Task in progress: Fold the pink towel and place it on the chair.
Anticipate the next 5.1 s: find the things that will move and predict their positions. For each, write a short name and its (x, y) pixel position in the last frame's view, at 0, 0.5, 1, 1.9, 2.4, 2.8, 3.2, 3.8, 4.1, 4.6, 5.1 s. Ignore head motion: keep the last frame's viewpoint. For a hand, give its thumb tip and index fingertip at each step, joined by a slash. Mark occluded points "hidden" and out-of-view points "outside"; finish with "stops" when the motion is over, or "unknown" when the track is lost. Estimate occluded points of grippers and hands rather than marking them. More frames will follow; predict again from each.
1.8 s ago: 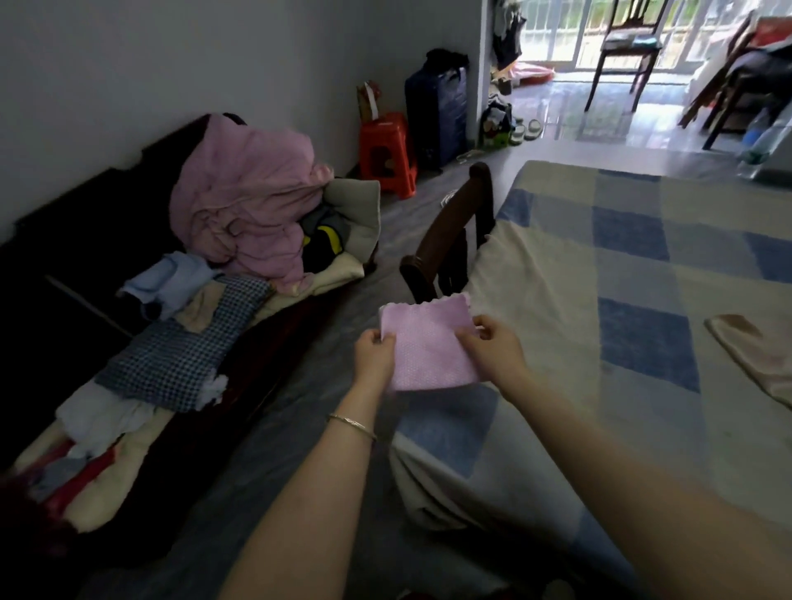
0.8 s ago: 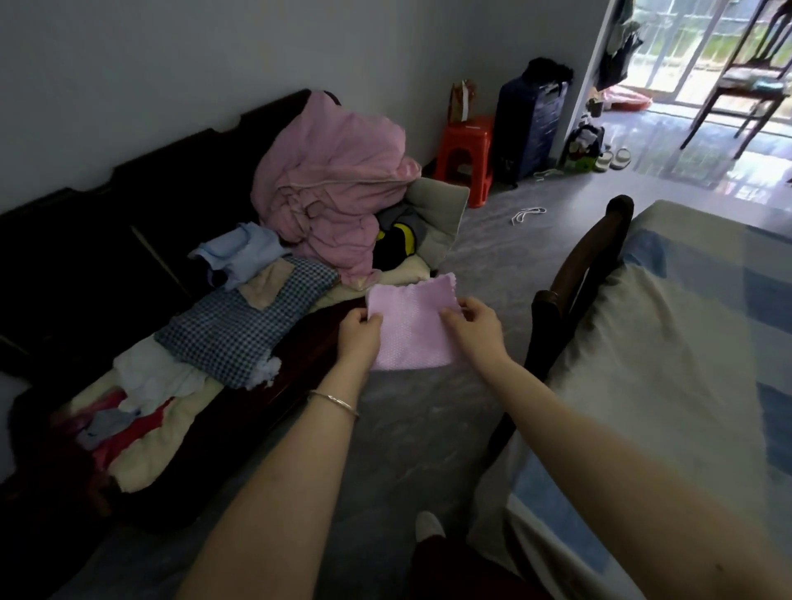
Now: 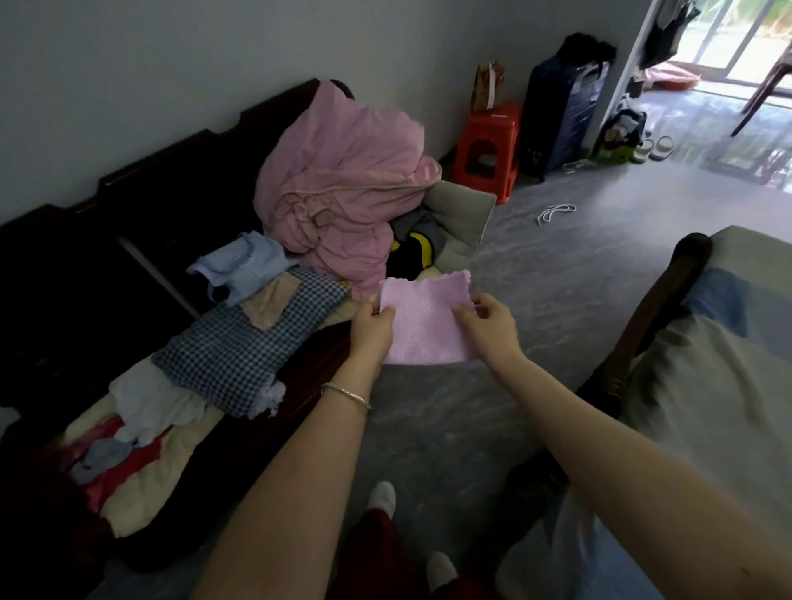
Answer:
folded pink towel: (427, 320) (422, 258) (450, 227) (527, 165) (546, 137) (552, 115) (571, 107) (632, 83) (650, 79) (673, 55) (692, 38)
left hand: (390, 308)/(397, 304) (395, 242)/(399, 247) (428, 211)/(428, 216) (507, 151)/(505, 146) (528, 120)/(527, 129) (536, 102)/(538, 106) (557, 96)/(556, 97) (615, 71)/(616, 76) (631, 68)/(630, 74) (656, 45)/(656, 49) (676, 27)/(674, 35)
right hand: (459, 305)/(455, 307) (451, 249)/(449, 254) (478, 223)/(475, 228) (551, 164)/(550, 167) (568, 133)/(567, 136) (573, 115)/(572, 114) (591, 106)/(590, 105) (655, 79)/(654, 81) (672, 73)/(671, 75) (695, 50)/(693, 53) (713, 32)/(713, 33)

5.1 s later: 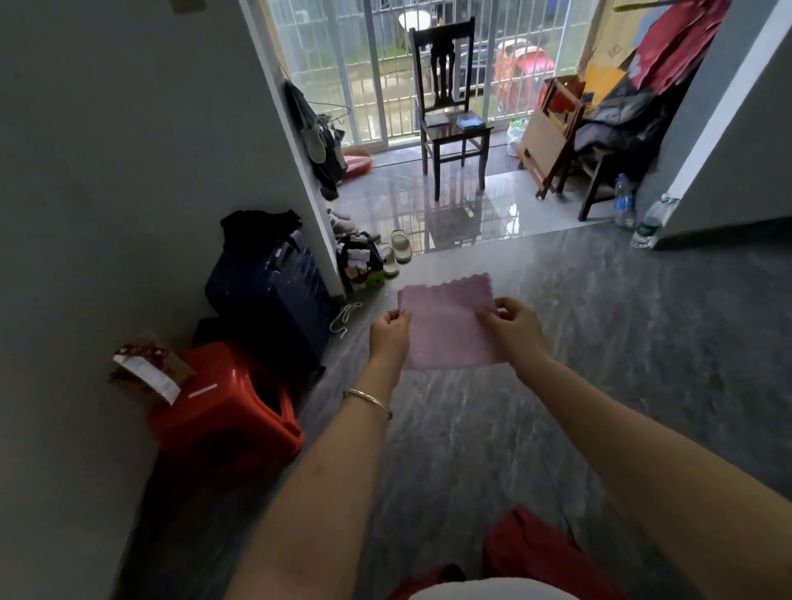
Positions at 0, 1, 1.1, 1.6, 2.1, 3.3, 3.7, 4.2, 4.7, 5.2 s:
folded pink towel: (448, 323) (496, 198) (497, 193) (489, 161) (475, 134) (494, 89) (490, 83) (477, 68) (475, 60) (486, 42)
left hand: (406, 310)/(408, 311) (465, 191)/(467, 194) (465, 186)/(466, 192) (462, 158)/(464, 160) (452, 132)/(454, 135) (475, 85)/(475, 89) (471, 81)/(472, 83) (459, 66)/(461, 69) (460, 57)/(462, 58) (471, 40)/(472, 43)
right hand: (480, 311)/(480, 313) (521, 183)/(519, 186) (521, 178)/(519, 181) (510, 146)/(508, 150) (495, 118)/(494, 122) (509, 78)/(509, 81) (503, 72)/(502, 75) (488, 57)/(489, 61) (487, 50)/(488, 56) (495, 34)/(496, 38)

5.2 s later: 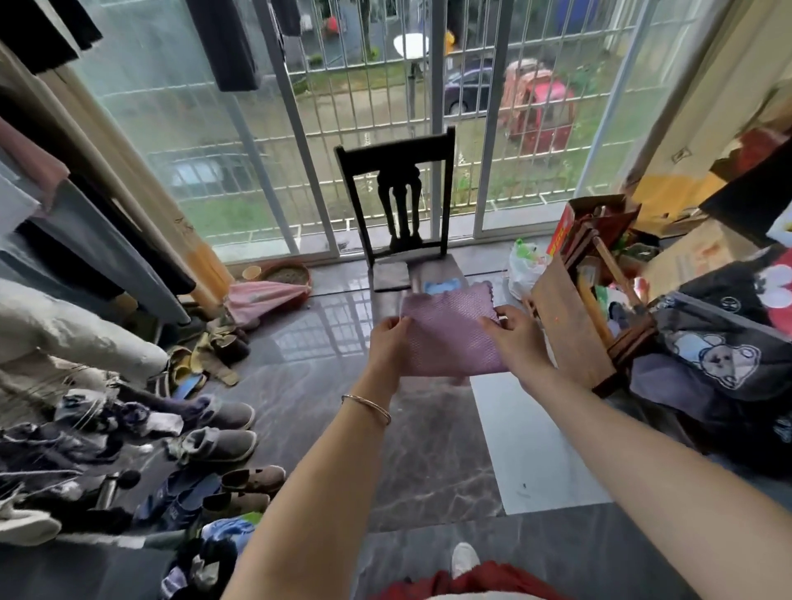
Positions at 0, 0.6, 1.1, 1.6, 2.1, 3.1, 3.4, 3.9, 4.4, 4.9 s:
folded pink towel: (450, 332) (450, 295) (437, 257) (432, 249) (436, 237) (442, 268) (441, 287) (448, 311) (448, 319) (450, 322)
left hand: (409, 319)/(413, 322) (418, 271)/(422, 277) (405, 225)/(406, 234) (400, 213)/(402, 222) (410, 198)/(411, 204) (417, 228)/(418, 234) (417, 249)/(419, 253) (424, 277)/(427, 281) (422, 286)/(425, 290) (422, 287)/(422, 291)
right hand: (478, 317)/(481, 318) (480, 265)/(480, 272) (454, 219)/(457, 224) (446, 208)/(448, 213) (453, 192)/(454, 199) (454, 223)/(454, 231) (450, 242)/(451, 249) (453, 268)/(453, 274) (454, 278)/(456, 284) (457, 283)/(460, 289)

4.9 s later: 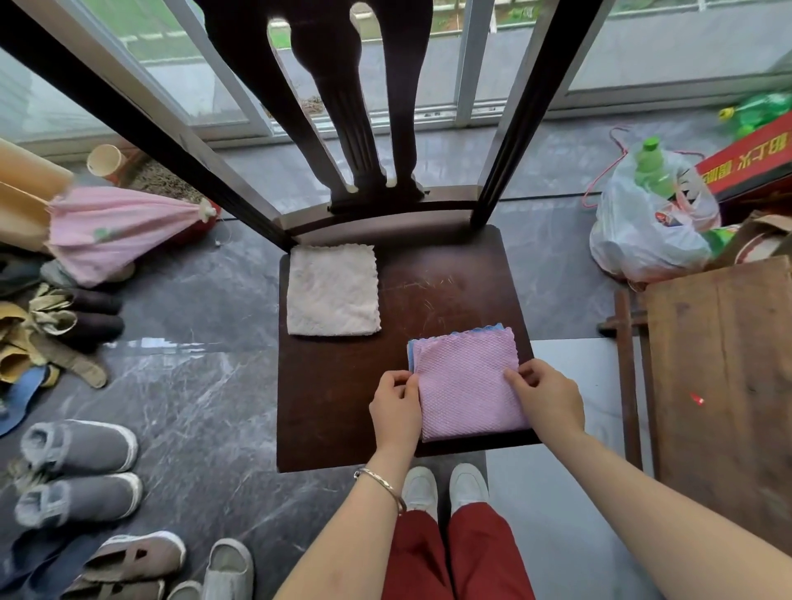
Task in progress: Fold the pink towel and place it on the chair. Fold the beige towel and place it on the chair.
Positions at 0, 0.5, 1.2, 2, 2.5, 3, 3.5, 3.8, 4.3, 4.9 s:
left hand: (411, 373)/(411, 374) (422, 379)/(409, 376) (410, 392)/(414, 365) outside/(568, 543) unknown
right hand: (508, 365)/(515, 377) (502, 362)/(512, 372) (534, 359)/(545, 350) unknown

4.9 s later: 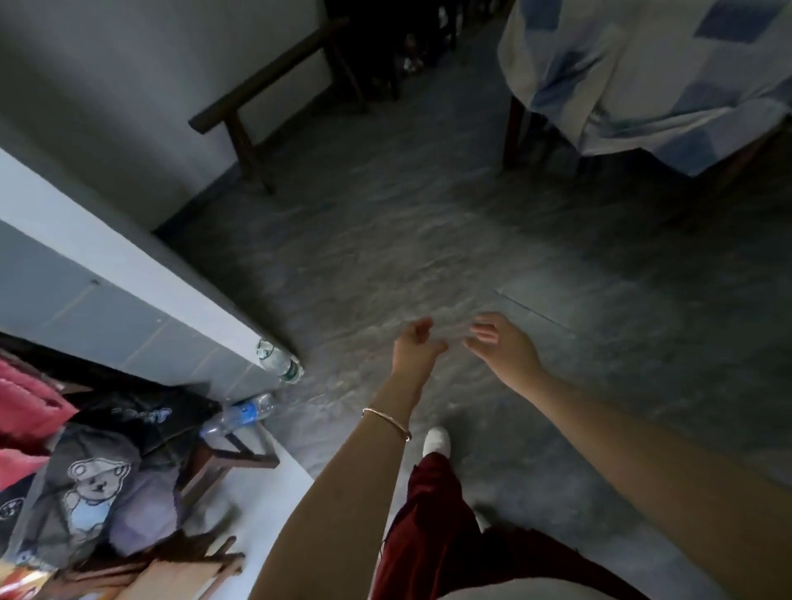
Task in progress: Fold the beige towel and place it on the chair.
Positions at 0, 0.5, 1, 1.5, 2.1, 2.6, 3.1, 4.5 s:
left hand: (445, 344)/(429, 322) (490, 267)/(482, 250) (537, 224)/(537, 209) (616, 189)/(612, 175) (678, 136)/(669, 125) (659, 80)/(650, 72) (612, 47)/(605, 42) outside
right hand: (459, 342)/(471, 322) (504, 262)/(518, 248) (555, 222)/(575, 215) (635, 191)/(655, 187) (702, 132)/(719, 125) (670, 74)/(686, 69) (621, 40)/(635, 37) outside

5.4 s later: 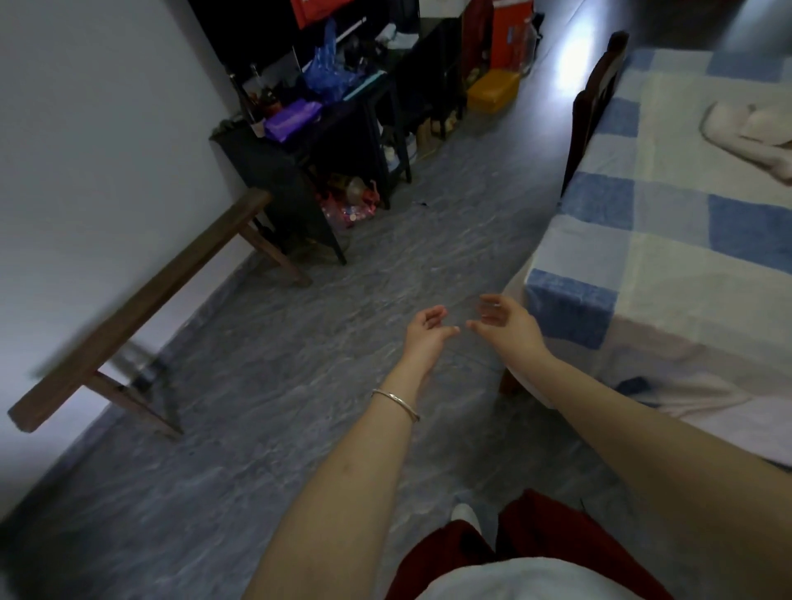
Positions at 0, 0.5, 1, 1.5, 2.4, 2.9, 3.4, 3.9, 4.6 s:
left hand: (454, 334)/(439, 314) (425, 291)/(414, 278) (420, 221)/(412, 214) (411, 188)/(404, 183) (399, 131)/(401, 126) (426, 99)/(429, 95) (454, 69)/(456, 67) (475, 50)/(479, 50) (507, 24)/(516, 24)
right hand: (466, 322)/(479, 299) (437, 282)/(448, 265) (431, 220)/(440, 206) (423, 188)/(433, 176) (412, 134)/(427, 128) (436, 104)/(450, 98) (459, 73)/(475, 69) (480, 54)/(496, 50) (508, 28)/(524, 26)

